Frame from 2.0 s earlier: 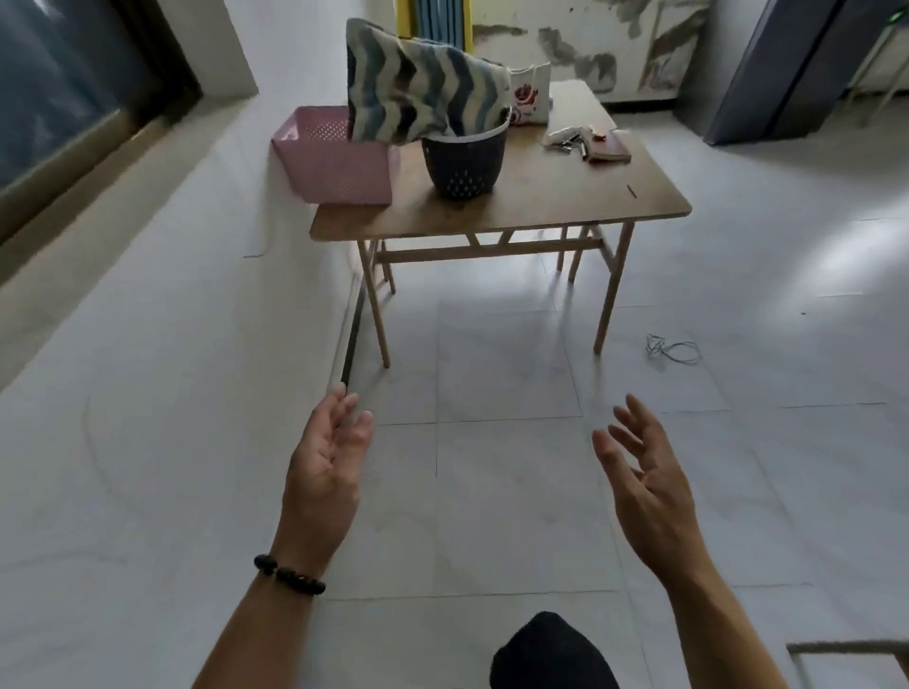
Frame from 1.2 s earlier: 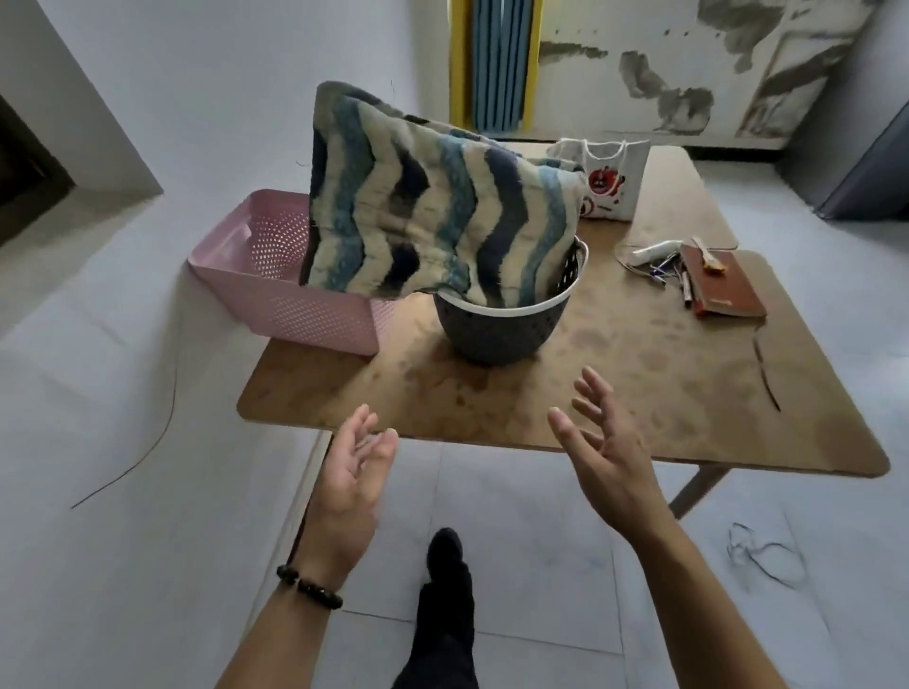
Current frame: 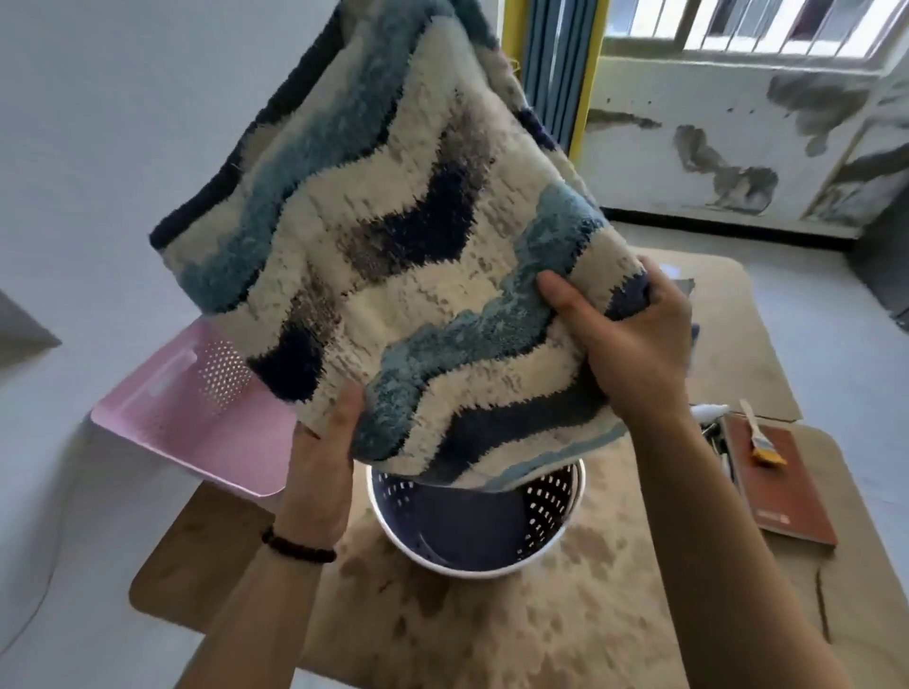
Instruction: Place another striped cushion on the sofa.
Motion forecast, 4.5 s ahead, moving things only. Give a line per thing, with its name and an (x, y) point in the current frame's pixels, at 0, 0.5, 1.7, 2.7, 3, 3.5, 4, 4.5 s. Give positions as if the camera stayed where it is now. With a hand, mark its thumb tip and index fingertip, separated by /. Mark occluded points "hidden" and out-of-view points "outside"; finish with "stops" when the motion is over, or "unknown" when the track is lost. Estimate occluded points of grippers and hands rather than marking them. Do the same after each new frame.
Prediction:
large wavy-striped blue and cream cushion: (412, 270) (761, 440) hidden hidden hidden hidden hidden hidden
left hand: (357, 376)/(376, 375) (580, 375)/(619, 349) unknown
right hand: (541, 279)/(575, 267) outside unknown

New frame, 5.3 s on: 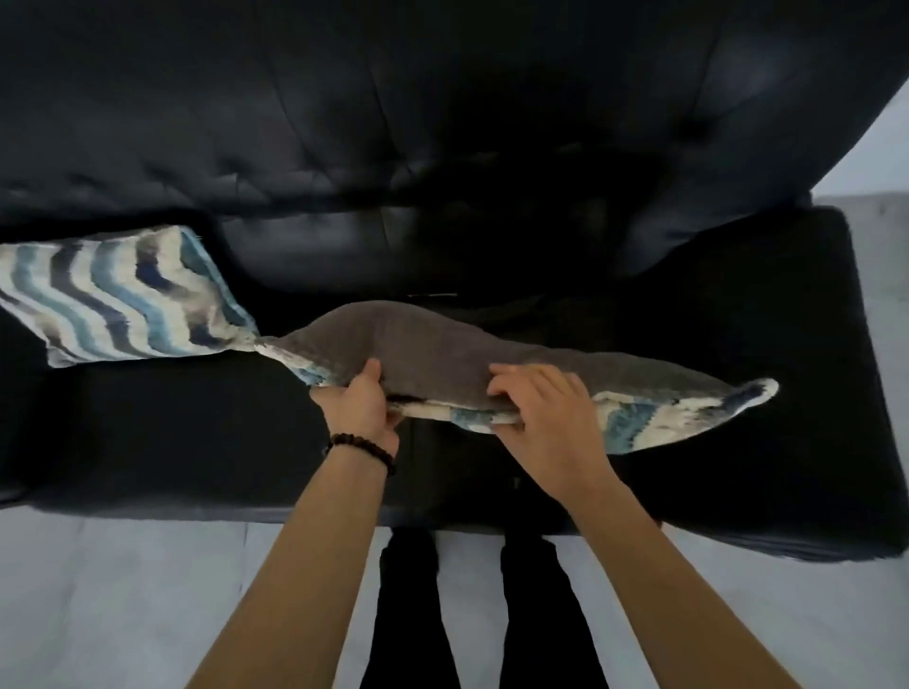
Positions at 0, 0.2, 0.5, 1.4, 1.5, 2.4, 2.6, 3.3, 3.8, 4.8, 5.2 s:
large wavy-striped blue and cream cushion: (483, 381) (466, 375) (461, 353) (450, 278) (444, 280) (434, 287) (434, 271) (433, 262) (445, 273) (444, 270) (439, 266)
left hand: (377, 367)/(347, 370) (364, 363)/(310, 377) (399, 351)/(378, 329) unknown
right hand: (497, 435)/(492, 396) (489, 406)/(520, 359) (483, 353)/(521, 318) (515, 275)/(602, 268) (511, 286)/(596, 282) (491, 237)/(507, 217) (520, 216)/(546, 207) (460, 267)/(474, 213) (488, 315)/(498, 269) (532, 333)/(515, 309) (463, 284)/(481, 241)

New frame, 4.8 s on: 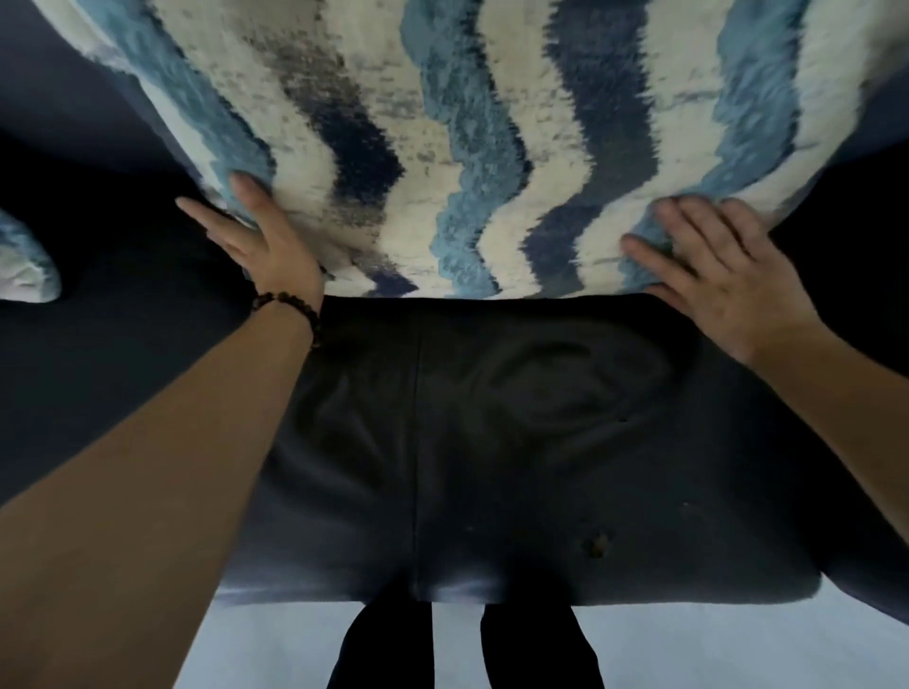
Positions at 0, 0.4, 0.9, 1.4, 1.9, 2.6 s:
large wavy-striped blue and cream cushion: (490, 121) (501, 98) (491, 126) (460, 124) (449, 112) (443, 151)
left hand: (244, 179)/(189, 199) (412, 119)/(314, 23) (339, 121)/(169, 95) (272, 96)/(134, 35) (299, 127)/(185, 64) (346, 210)/(259, 150)
right hand: (648, 271)/(636, 222) (555, 155)/(625, 25) (666, 194)/(784, 208) (606, 187)/(747, 135) (609, 137)/(762, 99) unknown

